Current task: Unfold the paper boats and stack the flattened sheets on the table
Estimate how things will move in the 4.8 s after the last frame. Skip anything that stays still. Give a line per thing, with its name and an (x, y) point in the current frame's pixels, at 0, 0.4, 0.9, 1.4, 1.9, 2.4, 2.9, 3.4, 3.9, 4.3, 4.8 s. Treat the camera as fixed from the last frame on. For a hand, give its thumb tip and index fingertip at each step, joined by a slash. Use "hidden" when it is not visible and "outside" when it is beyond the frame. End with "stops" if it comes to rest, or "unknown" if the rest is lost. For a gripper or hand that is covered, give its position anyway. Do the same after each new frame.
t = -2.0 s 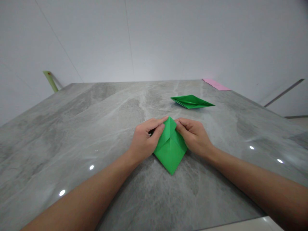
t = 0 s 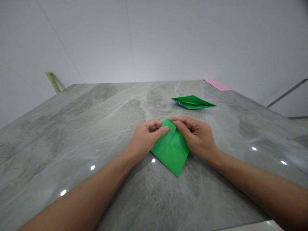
green folded paper: (171, 148) (171, 141) (171, 146) (167, 142) (170, 129) (166, 126) (171, 147) (167, 155) (164, 127) (160, 127) (157, 130)
left hand: (171, 128)/(169, 128) (162, 123)/(159, 114) (177, 153)/(168, 131) (180, 161)/(164, 128) (172, 149)/(166, 123) (171, 127)/(170, 123) (167, 121)/(163, 129) (165, 127)/(156, 137) (162, 120)/(160, 118) (158, 116)/(156, 118) (141, 110)/(138, 127)
right hand: (175, 123)/(168, 124) (171, 124)/(170, 128) (170, 128)/(172, 119) (167, 134)/(167, 123) (173, 123)/(179, 132) (174, 121)/(170, 120) (168, 134)/(168, 136) (163, 142)/(169, 144) (165, 131)/(165, 123) (162, 134)/(164, 134) (158, 145)/(163, 148)

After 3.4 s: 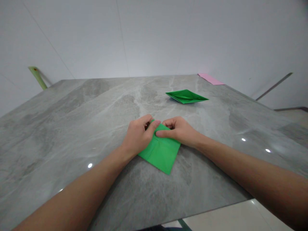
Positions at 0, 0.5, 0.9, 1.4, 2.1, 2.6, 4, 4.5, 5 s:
green folded paper: (160, 148) (157, 121) (153, 121) (150, 124) (158, 125) (155, 128) (159, 138) (159, 138) (158, 130)
left hand: (157, 121)/(149, 131) (154, 114)/(153, 112) (151, 110)/(149, 112) (134, 105)/(131, 122) (153, 114)/(154, 121) (152, 115)/(152, 122) (152, 152)/(162, 144) (154, 159)/(161, 146) (153, 147)/(155, 141)
right hand: (156, 136)/(162, 137) (158, 124)/(158, 117) (155, 127)/(157, 128) (151, 138)/(157, 141) (163, 117)/(165, 122) (162, 120)/(167, 126) (161, 123)/(160, 120) (162, 123)/(162, 120) (159, 125)/(160, 125)

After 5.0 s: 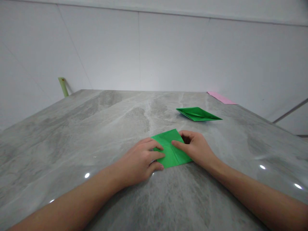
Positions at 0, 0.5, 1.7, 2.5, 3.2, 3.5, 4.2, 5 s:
green folded paper: (170, 148) (168, 148) (165, 142) (162, 135) (161, 137) (162, 136) (163, 134) (161, 154)
left hand: (164, 168)/(166, 160) (161, 164)/(162, 151) (158, 137)/(164, 139) (159, 143)/(159, 129) (161, 139)/(161, 135) (163, 144)/(162, 145) (155, 129)/(156, 140) (156, 152)/(160, 143)
right hand: (172, 142)/(172, 143) (173, 145)/(162, 139) (179, 148)/(156, 138) (169, 150)/(169, 122) (163, 150)/(171, 158) (164, 148)/(168, 154) (163, 157)/(166, 161) (163, 164)/(160, 143)

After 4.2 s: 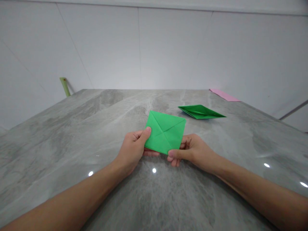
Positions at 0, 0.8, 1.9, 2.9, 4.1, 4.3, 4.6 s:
green folded paper: (165, 132) (164, 153) (171, 172) (172, 167) (173, 156) (174, 155) (172, 151)
left hand: (157, 127)/(158, 139) (158, 151)/(162, 142) (157, 193)/(173, 151) (166, 188)/(175, 153) (181, 183)/(170, 138) (182, 186)/(173, 138) (173, 157)/(174, 137)
right hand: (165, 156)/(169, 160) (165, 163)/(162, 141) (168, 166)/(170, 121) (173, 138)/(177, 116) (169, 159)/(174, 121) (170, 169)/(172, 124) (167, 160)/(174, 121)

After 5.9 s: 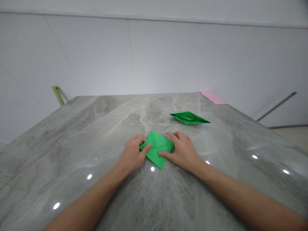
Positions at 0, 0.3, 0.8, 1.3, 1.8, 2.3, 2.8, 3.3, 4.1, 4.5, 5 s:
green folded paper: (157, 148) (154, 135) (165, 147) (158, 146) (158, 150) (162, 148) (156, 144) (159, 138) (160, 153) (159, 149) (152, 142)
left hand: (149, 144)/(145, 148) (147, 144)/(152, 148) (143, 147)/(149, 154) (149, 148)/(153, 144) (154, 151)/(156, 148) (158, 152)/(156, 154) (150, 147)/(146, 150) (155, 144)/(145, 132) (159, 146)/(159, 154) (154, 140)/(154, 156) (153, 140)/(152, 149)
right hand: (161, 151)/(166, 133) (176, 128)/(167, 132) (170, 141)/(170, 134) (174, 152)/(161, 149) (170, 154)/(155, 151) (162, 148)/(169, 154) (165, 144)/(168, 148) (168, 136)/(172, 141) (164, 142)/(168, 152) (161, 150)/(169, 162) (159, 161)/(165, 169)

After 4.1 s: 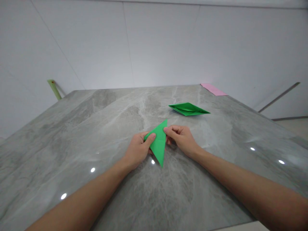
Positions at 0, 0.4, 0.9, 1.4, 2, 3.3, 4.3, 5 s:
green folded paper: (158, 141) (157, 137) (150, 130) (155, 129) (161, 130) (159, 138) (157, 147) (155, 145)
left hand: (157, 134)/(158, 143) (152, 129)/(152, 145) (151, 128)/(151, 137) (159, 134)/(159, 140) (165, 140)/(161, 159) (162, 140)/(158, 151) (165, 145)/(160, 156) (160, 138)/(158, 148)
right hand: (162, 130)/(167, 140) (159, 138)/(167, 150) (157, 148)/(163, 156) (159, 149)/(165, 160) (158, 157)/(164, 164) (161, 144)/(167, 156) (163, 145)/(169, 158) (170, 128)/(172, 141)

